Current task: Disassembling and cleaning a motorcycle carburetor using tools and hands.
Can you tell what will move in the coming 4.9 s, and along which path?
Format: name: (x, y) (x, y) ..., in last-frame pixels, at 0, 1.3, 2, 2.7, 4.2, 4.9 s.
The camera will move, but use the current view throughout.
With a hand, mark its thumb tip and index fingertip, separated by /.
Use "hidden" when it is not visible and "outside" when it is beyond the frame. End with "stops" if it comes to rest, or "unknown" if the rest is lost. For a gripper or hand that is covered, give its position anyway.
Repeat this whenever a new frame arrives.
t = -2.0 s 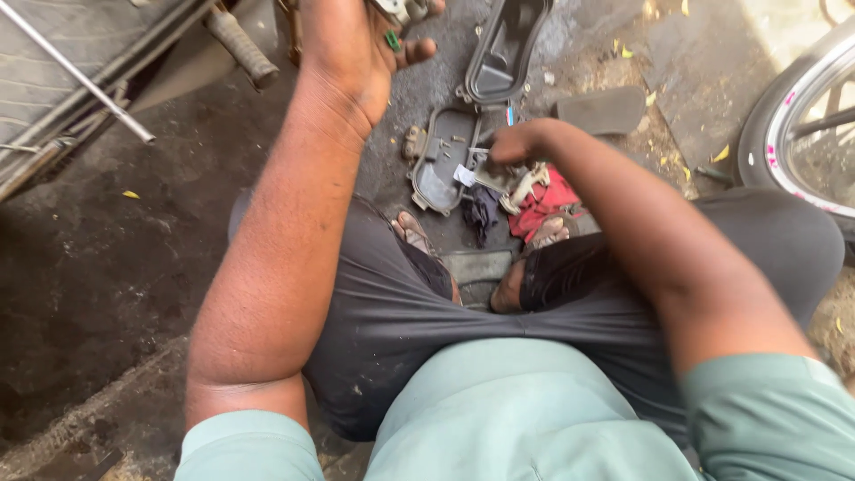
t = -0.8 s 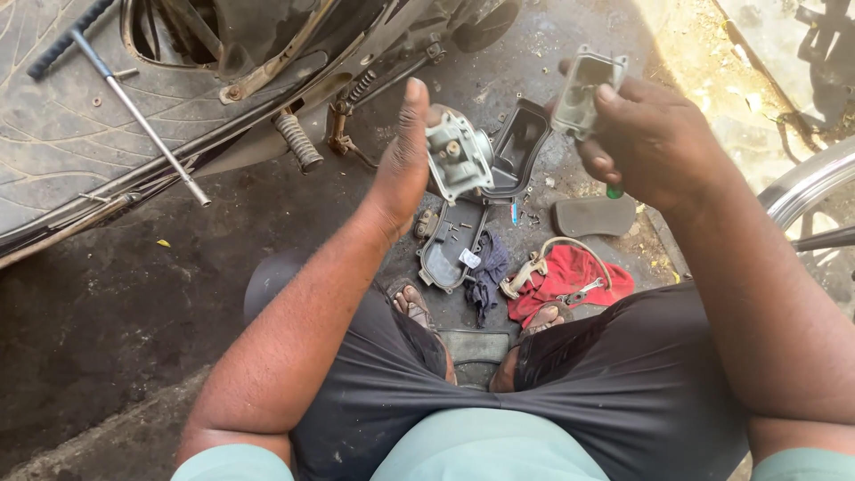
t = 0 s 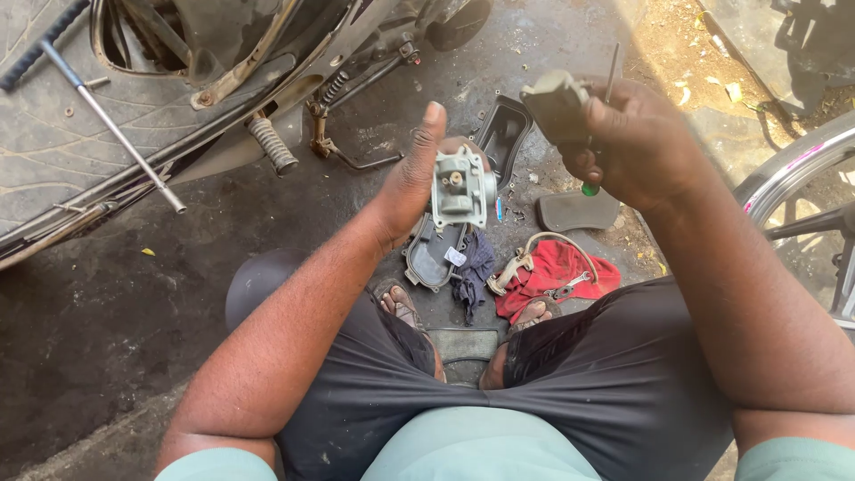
metal carburetor body: (461, 188) (480, 225) (487, 231) (483, 239) (463, 203) (464, 196)
silver carburetor float bowl: (556, 107) (524, 159) (500, 182) (480, 215) (466, 187) (480, 179)
green-handled screwdriver: (600, 127) (582, 144) (555, 156) hidden hidden hidden
left hand: (426, 107)/(482, 172) (475, 147)/(499, 195) (481, 157)/(504, 187) (484, 153)/(497, 149) (450, 123)/(489, 199) (445, 119)/(481, 195)
right hand: (592, 114)/(553, 101) (552, 192)/(517, 127) (527, 218)/(496, 162) (507, 251)/(472, 200) (482, 247)/(463, 158) (482, 222)/(479, 144)

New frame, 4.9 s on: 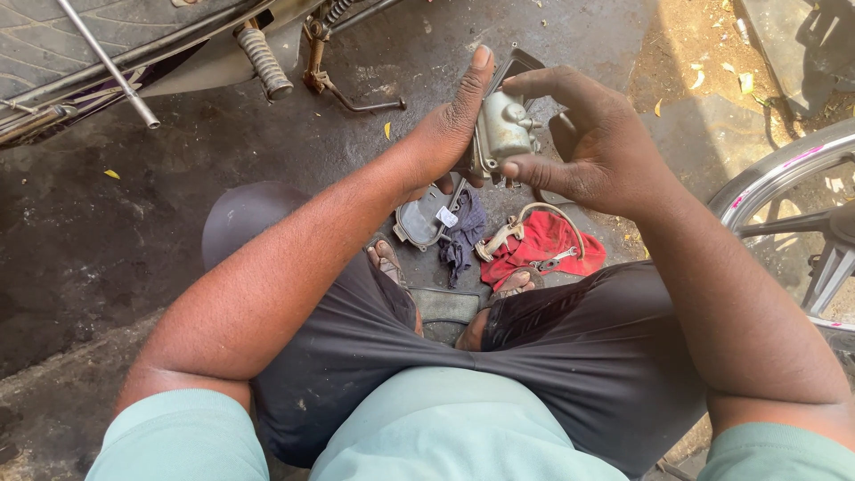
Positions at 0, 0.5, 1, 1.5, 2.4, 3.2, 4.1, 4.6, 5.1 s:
metal carburetor body: (484, 150) (489, 156) (497, 154) (529, 125) (506, 97) (503, 96) (493, 70) hidden hidden
silver carburetor float bowl: (506, 131) (506, 136) (500, 143) (516, 113) (504, 111) (502, 114) (503, 110) hidden hidden
left hand: (481, 54)/(498, 152) (481, 55)/(502, 142) (479, 59)/(508, 123) (520, 127)/(513, 79) (533, 152)/(503, 76) (533, 155)/(500, 77) (515, 152)/(504, 65) (467, 116)/(423, 81) unknown
right hand: (506, 177)/(514, 89) (502, 203)/(511, 77) (496, 199)/(511, 95) (499, 164)/(542, 66) (501, 166)/(528, 56) (500, 166)/(523, 68) (505, 177)/(533, 68) (479, 135)/(494, 128) (440, 204)/(435, 189)

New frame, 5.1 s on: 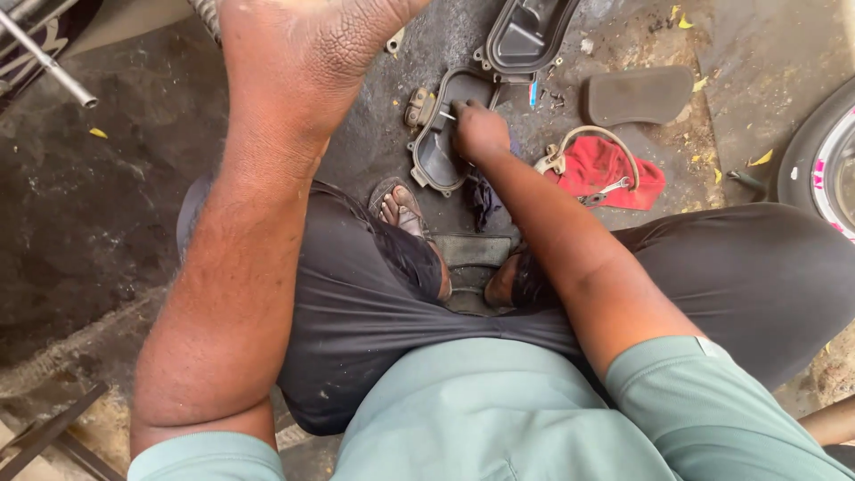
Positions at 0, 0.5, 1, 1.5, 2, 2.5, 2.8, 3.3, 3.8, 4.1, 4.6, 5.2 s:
metal carburetor body: hidden hidden hidden hidden outside (438, 31) (468, 42) (468, 41) (475, 46) (471, 44) stops
silver carburetor float bowl: hidden hidden hidden hidden outside (452, 41) (470, 45) (475, 46) (483, 54) (479, 52) (474, 60) (474, 64)
green-handled screwdriver: (449, 116) (448, 109) (445, 111) (443, 119) (485, 74) outside outside outside outside outside outside outside
right hand: (461, 127)/(455, 108) (458, 120)/(458, 110) (457, 121)/(453, 112) (454, 131)/(454, 121) (447, 122)/(452, 120) outside (547, 4)/outside (522, 29)/(521, 13) (519, 10)/(538, 9) (508, 15)/(529, 21) (497, 9)/(533, 18) (495, 13)/(519, 20)

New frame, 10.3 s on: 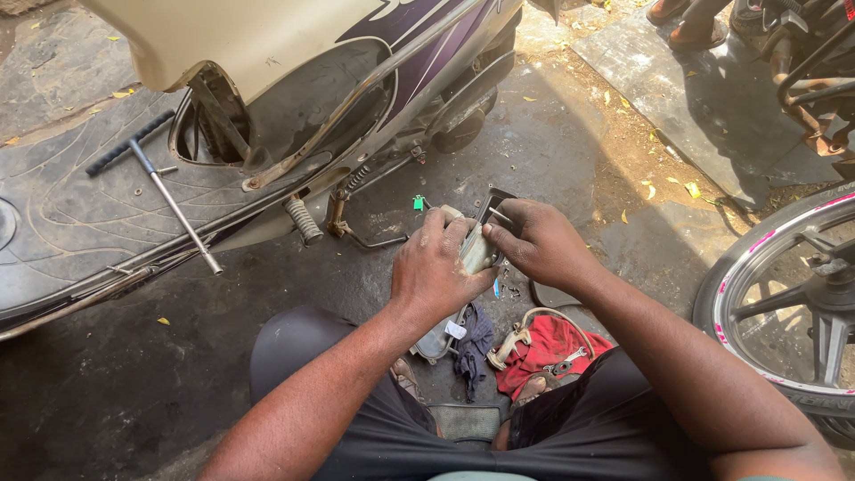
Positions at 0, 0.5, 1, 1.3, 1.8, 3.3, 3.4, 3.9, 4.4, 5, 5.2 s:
metal carburetor body: (468, 240) hidden hidden hidden (421, 214) (419, 221) (419, 222) (422, 221) (422, 222) (419, 229) (415, 214)
silver carburetor float bowl: (474, 249) (449, 234) (424, 220) (431, 219) (442, 216) (428, 222) (429, 223) (433, 224) (434, 224) (432, 231) (429, 214)
green-handled screwdriver: (501, 215) (463, 271) (444, 300) (443, 306) (438, 297) hidden hidden hidden hidden (413, 330) (412, 328)
gray plastic cover tray: (437, 338) (437, 338) (437, 338) (437, 338) (437, 338) (437, 338) (437, 338) (437, 338) (437, 338) (464, 308) (444, 299)
left hand: (498, 275)/(472, 224) (467, 247)/(428, 220) (462, 217)/(427, 217) (464, 221)/(432, 214) (470, 230)/(423, 200) (454, 235)/(419, 206) (453, 236)/(419, 206) (458, 238)/(420, 208) (460, 242)/(422, 211) (457, 246)/(421, 214) (452, 238)/(414, 205)

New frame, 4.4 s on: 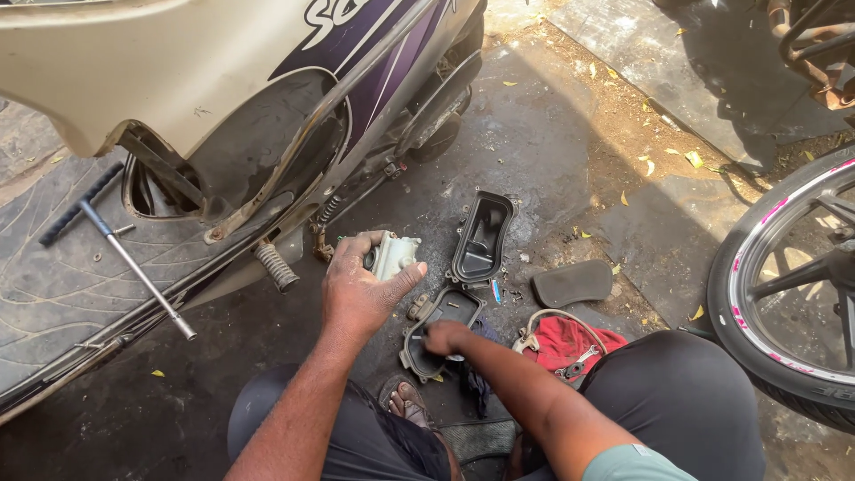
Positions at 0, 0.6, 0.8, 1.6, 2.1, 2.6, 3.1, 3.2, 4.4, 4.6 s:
metal carburetor body: (383, 255) (383, 263) (376, 248) (373, 261) (373, 262) (357, 262) (367, 259) (374, 260) (413, 253) (415, 252)
silver carburetor float bowl: (397, 255) (396, 263) (390, 246) (386, 257) (385, 261) (371, 262) (381, 259) (386, 260) (414, 267) (417, 268)
green-handled screwdriver: hidden (416, 340) (415, 339) (411, 332) hidden hidden hidden hidden (483, 248) (483, 248)
gray plastic cover tray: (442, 333) (443, 338) (431, 325) (422, 327) (429, 332) (429, 323) (413, 347) stops
left hand: (425, 273)/(384, 242) (423, 277)/(384, 245) (416, 269)/(375, 238) (415, 266)/(371, 262) (411, 279)/(363, 243) (397, 277)/(357, 243) (403, 277)/(370, 241) (407, 279)/(377, 241) (442, 288)/(407, 249) (445, 291)/(407, 251)
right hand: (425, 337)/(431, 336) (417, 348)/(423, 343) (433, 322)/(442, 316) (421, 342)/(419, 333) (386, 331)/(386, 307) (378, 315)/(379, 304) (410, 289)/(413, 289) (424, 278)/(426, 279) (446, 263)/(444, 253) (445, 268)/(444, 261)

